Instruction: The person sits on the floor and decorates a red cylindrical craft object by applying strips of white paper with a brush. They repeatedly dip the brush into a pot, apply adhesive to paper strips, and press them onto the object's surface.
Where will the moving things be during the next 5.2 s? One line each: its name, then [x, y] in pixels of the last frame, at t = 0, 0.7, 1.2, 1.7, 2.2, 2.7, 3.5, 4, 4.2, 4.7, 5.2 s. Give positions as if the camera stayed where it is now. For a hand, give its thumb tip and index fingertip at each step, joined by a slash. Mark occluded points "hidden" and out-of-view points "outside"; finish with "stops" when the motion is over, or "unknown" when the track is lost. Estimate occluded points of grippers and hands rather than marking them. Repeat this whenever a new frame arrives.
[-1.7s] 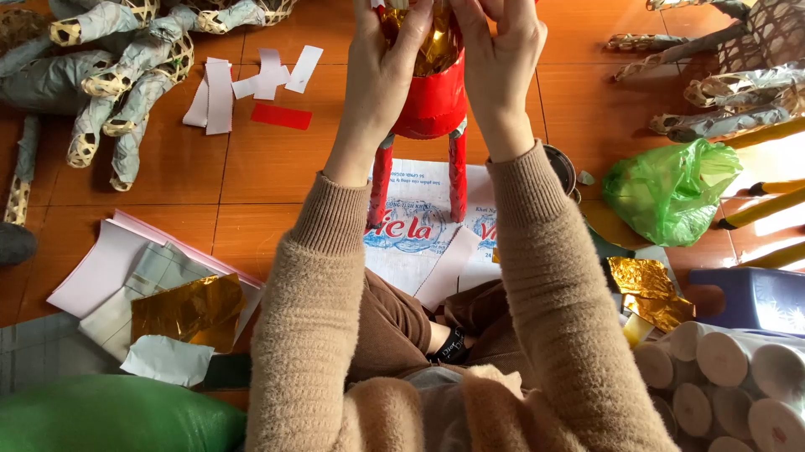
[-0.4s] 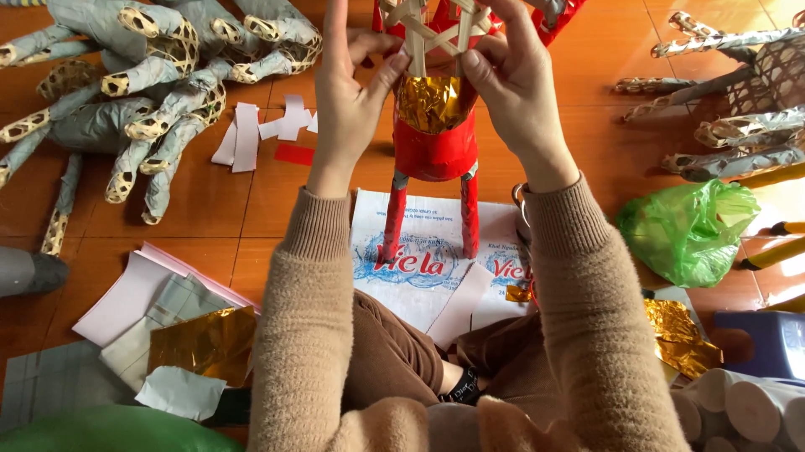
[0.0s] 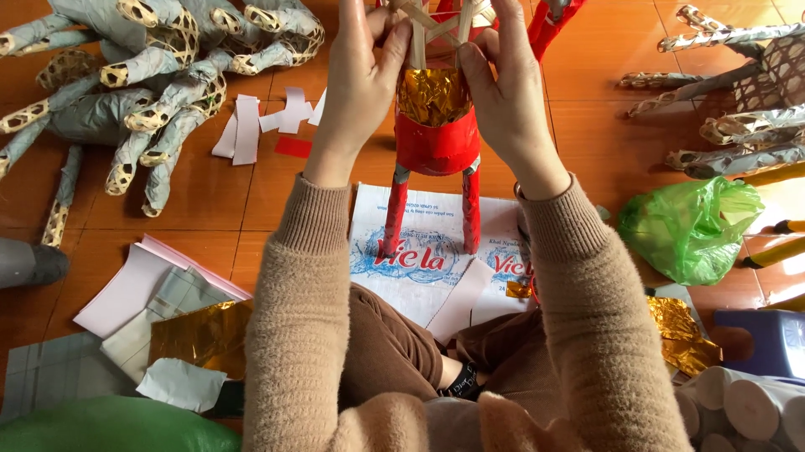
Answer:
red paper horse on a bamboo frame: [435, 110] [434, 111] [433, 113] [425, 115] [444, 123] [428, 103] [408, 160] [399, 159] [397, 161] [405, 188] [405, 188]
left hand: [408, 21]/outside [322, 45]/[305, 9] [370, 19]/outside [320, 138]/[306, 106] [347, 277]/[348, 274] [346, 276]/[347, 273] [401, 270]/[390, 263] [414, 281]/[397, 270] [413, 294]/[400, 280] [442, 324]/[433, 309] [437, 322]/[437, 319]
right hand: [466, 44]/outside outside/[519, 14] unknown

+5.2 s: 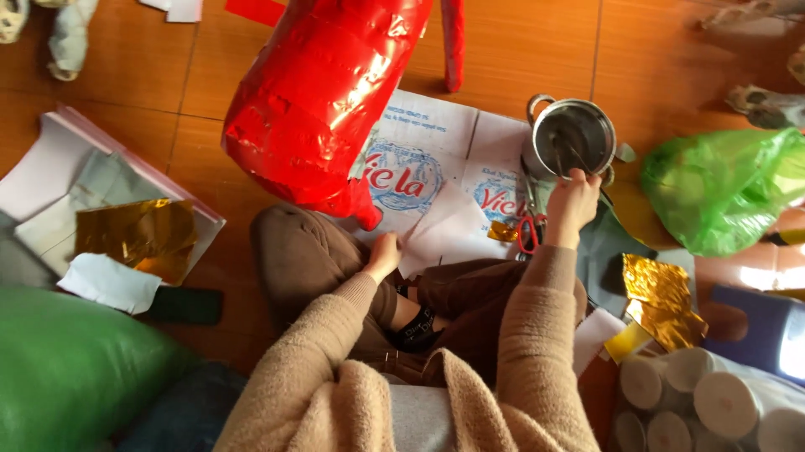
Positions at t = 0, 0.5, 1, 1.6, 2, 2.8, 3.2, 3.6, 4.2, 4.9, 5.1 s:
thin glue brush: [561, 163] [534, 177] [531, 160] [459, 196] [434, 179] [439, 279] [438, 190] [445, 180] [447, 209] [561, 165] [567, 175]
red paper strip with white back: [440, 226] [448, 235] [455, 234] [431, 195] [424, 192] [426, 198] [427, 206] [430, 196] [429, 201] [434, 181] [433, 225]
left hand: [400, 248]/[400, 245] [409, 236]/[409, 239] [420, 241]/[420, 241] [420, 224]/[417, 222] [433, 218]/[424, 229] [417, 226]/[417, 232] [419, 223]/[410, 225] [424, 219]/[418, 220] [427, 231]/[419, 231] [430, 231]/[430, 228] [440, 259]/[440, 258]
right hand: [560, 178]/[569, 173] [525, 195]/[537, 185] [519, 199]/[516, 194] [473, 234]/[471, 212] [449, 213]/[440, 194] [454, 311]/[453, 300] [449, 229]/[446, 203] [455, 224]/[453, 195] [460, 245]/[451, 225] [560, 183]/[547, 173] [413, 198]/[412, 165]

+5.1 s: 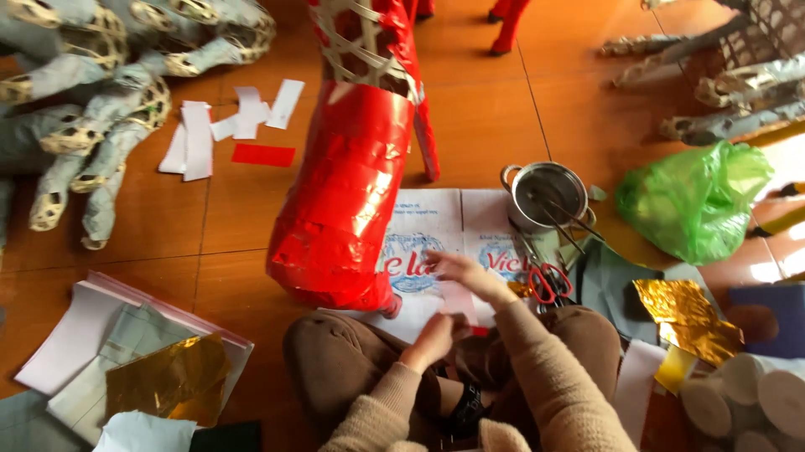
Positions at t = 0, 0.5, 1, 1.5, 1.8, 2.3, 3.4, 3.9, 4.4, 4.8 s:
red paper horse on a bamboo frame: [350, 169] [364, 175] [371, 189] [371, 189] [371, 189] [373, 170] [371, 174] [369, 177] stops
red paper strip with white back: [458, 299] [472, 338] [481, 323] [417, 251] [384, 162] [387, 134] [380, 137] [380, 139] stops
left hand: [470, 331]/[470, 330] [463, 343]/[464, 344] [458, 332]/[463, 331] [345, 248]/[355, 248] [295, 86]/[304, 103] [323, 65]/[334, 83] [333, 68]/[339, 86] [332, 69]/[339, 88] [336, 66]/[347, 88] [333, 84]/[343, 92]
right hand: [432, 279]/[424, 251] [384, 311]/[372, 295] [483, 350]/[457, 316] [490, 228]/[493, 225] [445, 98]/[439, 108] [442, 84]/[433, 100] [437, 87]/[427, 102] [436, 90]/[429, 106] [436, 89]/[427, 106] [435, 97]/[428, 111]

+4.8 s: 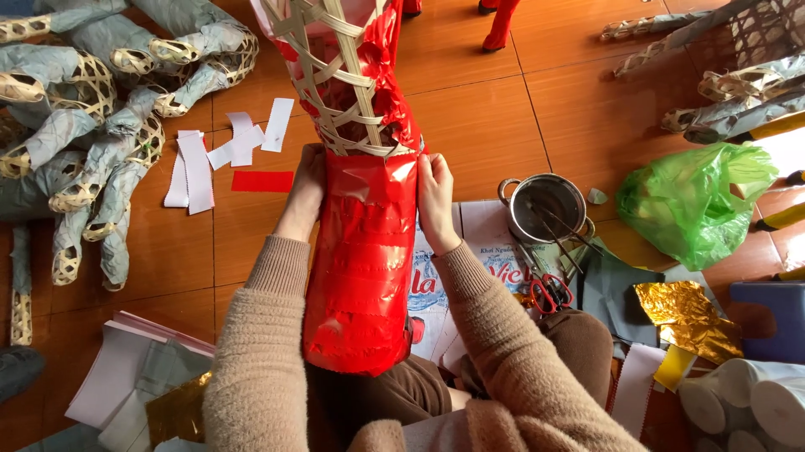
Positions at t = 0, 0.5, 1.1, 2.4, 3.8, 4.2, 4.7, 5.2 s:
red paper horse on a bamboo frame: [365, 232] [360, 229] [360, 231] [365, 253] stops
thin glue brush: [557, 241] [557, 241] [557, 241] [557, 241] [466, 298] [459, 304] [485, 367] [442, 276]
red paper strip with white back: [451, 326] [451, 326] hidden [462, 304] [445, 307] [449, 306] [449, 297] [443, 301]
left hand: [323, 149]/[334, 152] [289, 159]/[300, 156] [308, 155]/[337, 140] [466, 354]/[448, 335] [443, 317]/[436, 315] [450, 327]/[442, 324] [446, 322]/[444, 327] [446, 320]/[438, 324]
right hand: [426, 153]/[421, 167] [431, 172]/[428, 158] [416, 179]/[415, 146] [539, 271]/[531, 256] [489, 319]/[478, 308] [483, 329]/[472, 315] [515, 391]/[505, 384] [462, 305]/[452, 286]

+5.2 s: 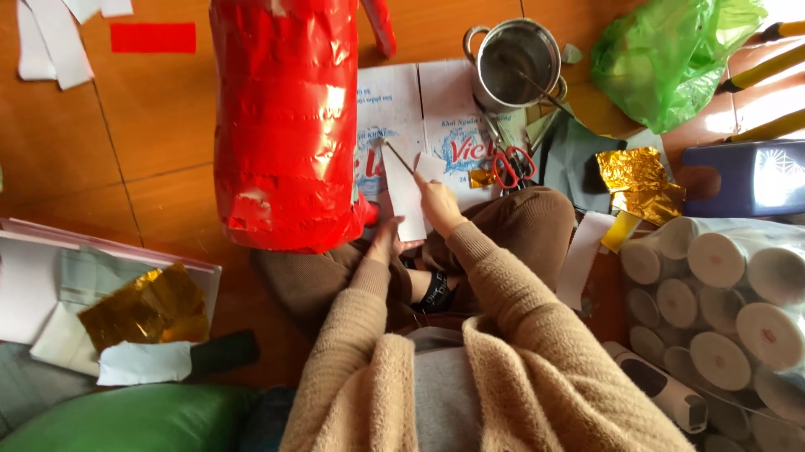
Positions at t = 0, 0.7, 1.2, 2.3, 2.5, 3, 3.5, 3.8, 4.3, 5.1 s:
red paper horse on a bamboo frame: [287, 107] [287, 107] [287, 107] [287, 107] [287, 107] [284, 48] [279, 27] [279, 26] [288, 46] [329, 172]
thin glue brush: [402, 161] [427, 165] [534, 107] hidden hidden hidden hidden hidden hidden [561, 105]
red paper strip with white back: [404, 191] [415, 192] [432, 198] outside outside outside outside outside outside hidden
red paper strip with white back: [429, 172] [429, 172] [429, 172] [429, 172] [429, 172] [429, 172] [429, 172] [429, 172] [429, 172] [441, 212]
left hand: [408, 208]/[400, 214] [411, 236]/[416, 227] [430, 193]/[432, 189] outside outside outside outside outside outside [330, 282]/[320, 265]
right hand: [425, 191]/[413, 171] [451, 200]/[440, 176] [554, 126]/[533, 120] outside outside outside outside outside outside [432, 227]/[432, 222]

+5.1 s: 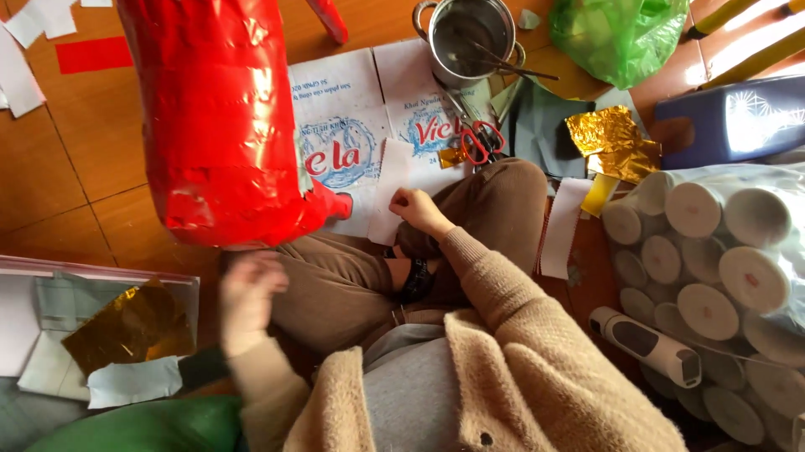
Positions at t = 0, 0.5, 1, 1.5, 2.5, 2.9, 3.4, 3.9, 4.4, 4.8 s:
red paper strip with white back: [390, 191] [396, 195] [405, 185] [409, 189] [401, 179] [397, 176] [404, 165] [401, 162] stops
red-handled scissors: [477, 136] [477, 136] [477, 136] [477, 136] [466, 124] [446, 158] [443, 255] [400, 209] [394, 207] [412, 161]
left hand: [284, 274]/[273, 258] [382, 228]/[371, 216] [393, 229]/[380, 217] [388, 228]/[380, 203] [385, 213]/[375, 206] [386, 207]/[375, 197] [382, 182]/[378, 174] [364, 171]/[360, 160] [365, 178]/[364, 168] [365, 175]/[365, 172]
right hand: [389, 209]/[390, 204] [408, 216]/[400, 214] [408, 215]/[403, 207] [558, 197]/[559, 188] [474, 141]/[470, 124] [432, 172]/[437, 171] [447, 243]/[421, 265] [390, 207]/[385, 214] [384, 206]/[383, 214] [405, 166]/[413, 164]

